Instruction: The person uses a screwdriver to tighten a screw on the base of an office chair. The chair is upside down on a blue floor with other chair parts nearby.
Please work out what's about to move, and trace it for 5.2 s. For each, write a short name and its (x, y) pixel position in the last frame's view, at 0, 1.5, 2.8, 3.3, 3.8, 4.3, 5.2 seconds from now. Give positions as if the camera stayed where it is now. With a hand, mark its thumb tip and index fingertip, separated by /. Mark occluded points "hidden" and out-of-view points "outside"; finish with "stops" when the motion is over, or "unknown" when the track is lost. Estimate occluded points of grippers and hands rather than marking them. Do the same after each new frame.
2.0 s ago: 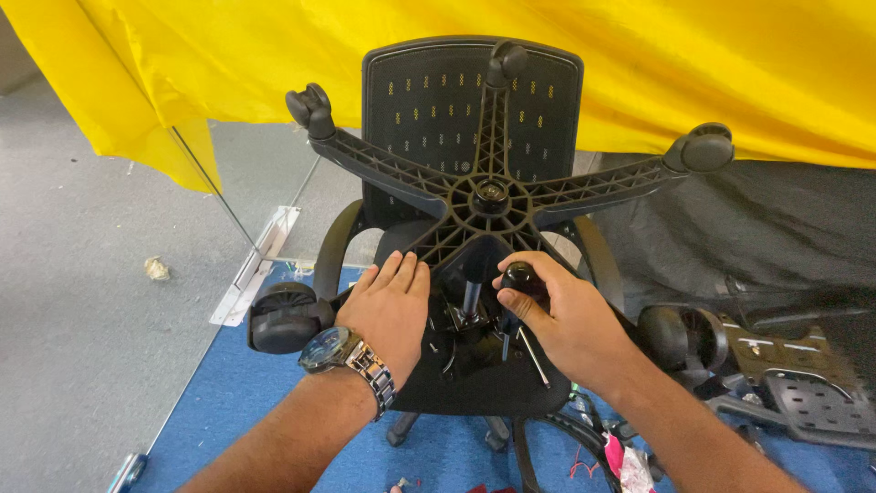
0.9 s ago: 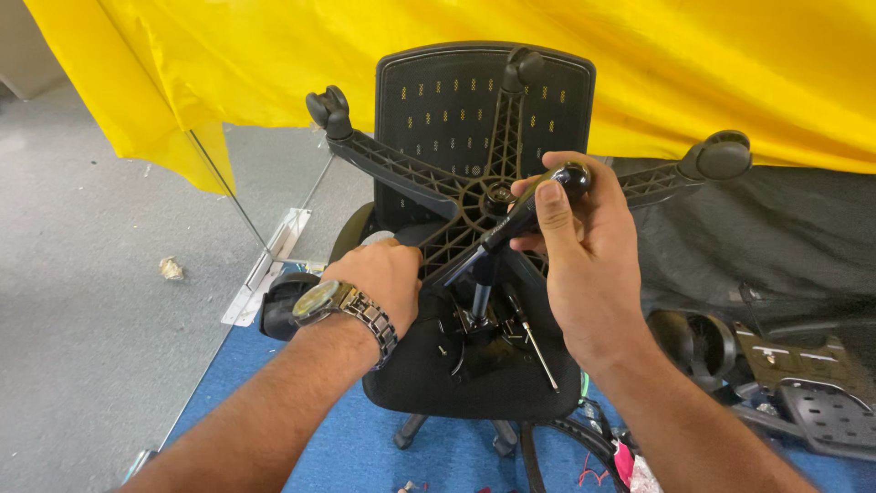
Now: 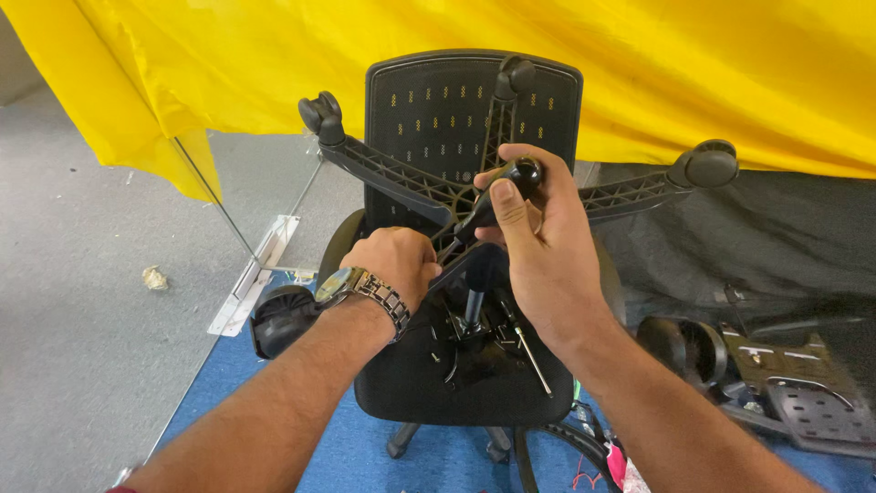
black-handled screwdriver: (487, 208) (455, 219) stops
right hand: (503, 185)/(502, 157) (435, 240)/(446, 192) (434, 221)/(455, 180) (431, 223)/(451, 192) stops

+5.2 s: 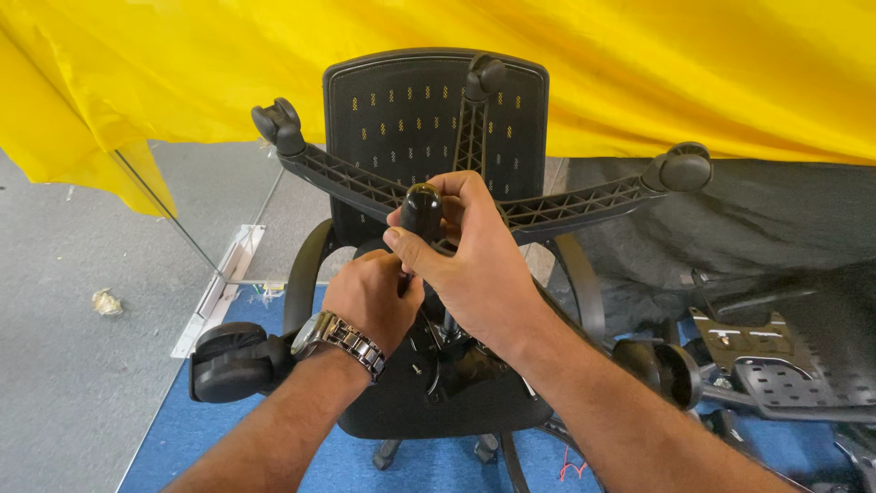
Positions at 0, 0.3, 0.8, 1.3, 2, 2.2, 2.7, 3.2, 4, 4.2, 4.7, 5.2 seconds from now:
right hand: (394, 236)/(416, 200) (405, 244)/(403, 198) (398, 247)/(397, 207) (403, 244)/(394, 204) (390, 236)/(403, 203) (403, 230)/(395, 187) (404, 236)/(397, 187) (406, 237)/(397, 192) (385, 234)/(398, 204) (389, 238)/(396, 198) (387, 232)/(400, 193) (396, 237)/(398, 186)

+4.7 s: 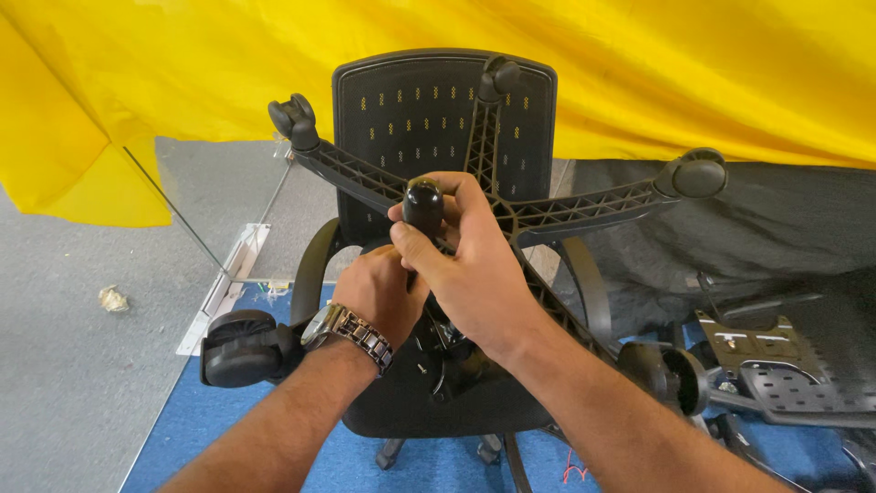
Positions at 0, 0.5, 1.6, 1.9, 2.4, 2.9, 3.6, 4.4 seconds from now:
black-handled screwdriver: (422, 225) (421, 222) (423, 224) (420, 227) (418, 227) (415, 225) (413, 220) (398, 212)
left hand: (426, 267)/(410, 270) (424, 270)/(410, 269) (420, 270)/(411, 267) (425, 271)/(407, 274) (424, 267)/(410, 268) (421, 269)/(409, 270) (420, 267)/(412, 264) (408, 270)/(405, 262)
right hand: (399, 231)/(412, 192) (408, 236)/(410, 185) (413, 235)/(405, 188) (397, 231)/(415, 203) (398, 234)/(411, 205) (394, 232)/(410, 199) (401, 228)/(407, 192) (389, 222)/(390, 188)

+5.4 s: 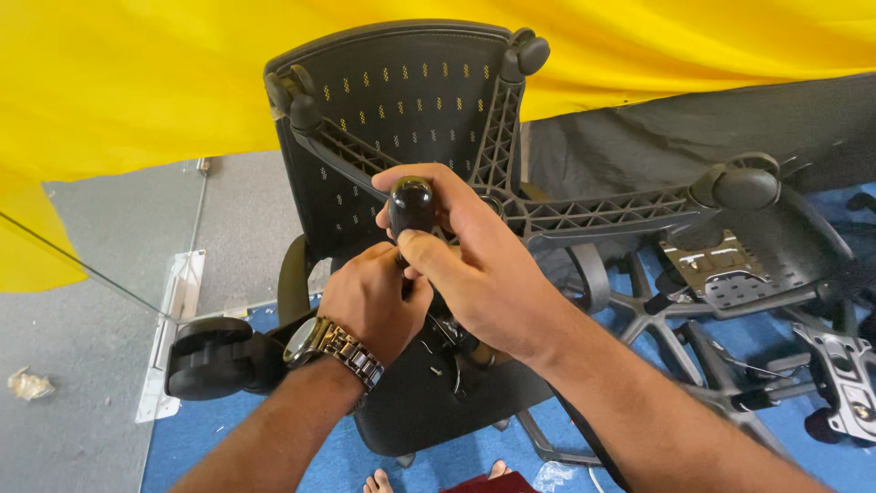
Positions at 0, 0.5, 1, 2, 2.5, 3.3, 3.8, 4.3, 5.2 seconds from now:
black-handled screwdriver: (411, 226) (395, 223) (391, 218) (371, 229) (369, 226) (383, 223) (376, 218) (365, 232) (365, 225)
left hand: (423, 273)/(410, 268) (418, 272)/(404, 268) (411, 272)/(395, 267) (396, 290)/(384, 282) (397, 286)/(384, 272) (395, 281)/(381, 275) (391, 282)/(378, 279) (396, 285)/(387, 273) (399, 286)/(384, 272)
right hand: (408, 240)/(381, 186) (381, 241)/(379, 183) (370, 233)/(379, 185) (347, 244)/(368, 201) (350, 241)/(353, 194) (376, 245)/(363, 180) (367, 242)/(363, 174) (347, 256)/(344, 188) (340, 237)/(359, 187)

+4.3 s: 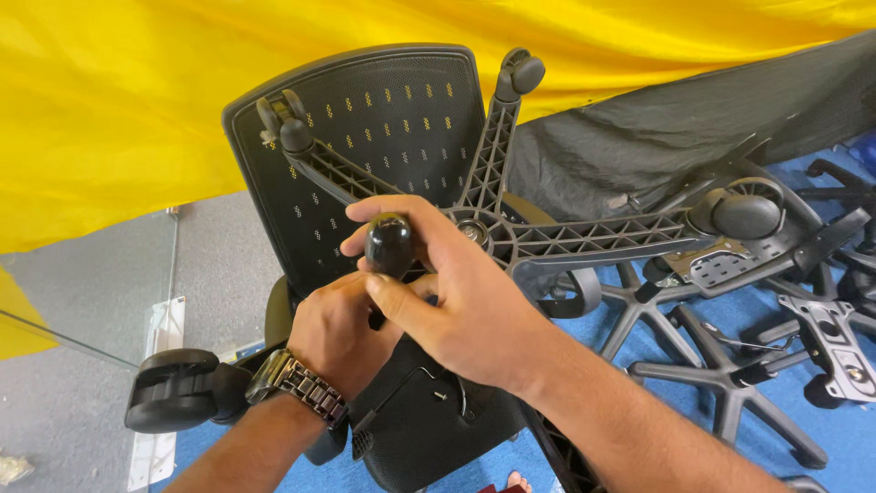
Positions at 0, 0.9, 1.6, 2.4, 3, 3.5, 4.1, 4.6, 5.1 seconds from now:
right hand: (375, 287)/(358, 220) (360, 269)/(369, 217) (380, 277)/(370, 214) (370, 269)/(381, 222) (371, 278)/(382, 238) (374, 283)/(387, 241) (378, 281)/(375, 227) (372, 280)/(392, 233) (365, 279)/(389, 233)

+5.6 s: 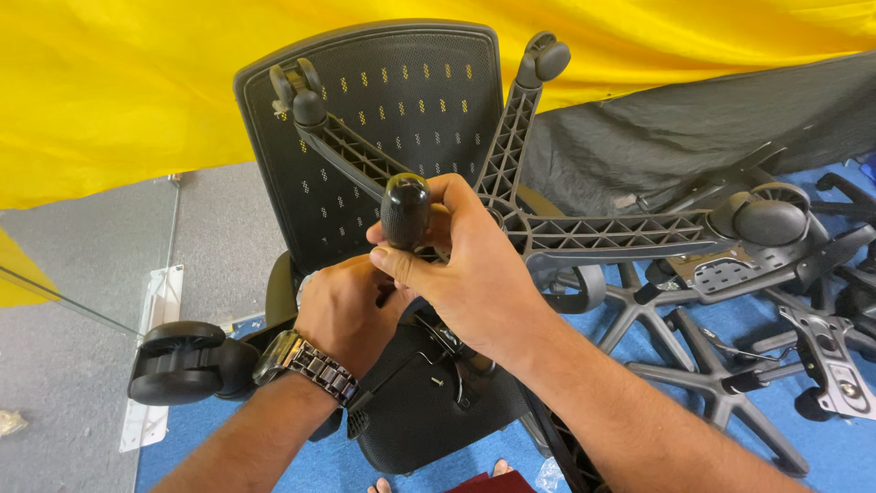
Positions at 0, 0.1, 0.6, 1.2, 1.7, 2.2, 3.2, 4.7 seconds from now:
black-handled screwdriver: (402, 230) (402, 228) (395, 222) (397, 221) (407, 216) (405, 218) (409, 205) (400, 222)
right hand: (381, 255)/(403, 217) (381, 252)/(394, 206) (382, 252)/(390, 211) (387, 258)/(386, 208) (389, 251)/(397, 192) (387, 255)/(392, 203) (398, 240)/(398, 201) (388, 258)/(400, 212)

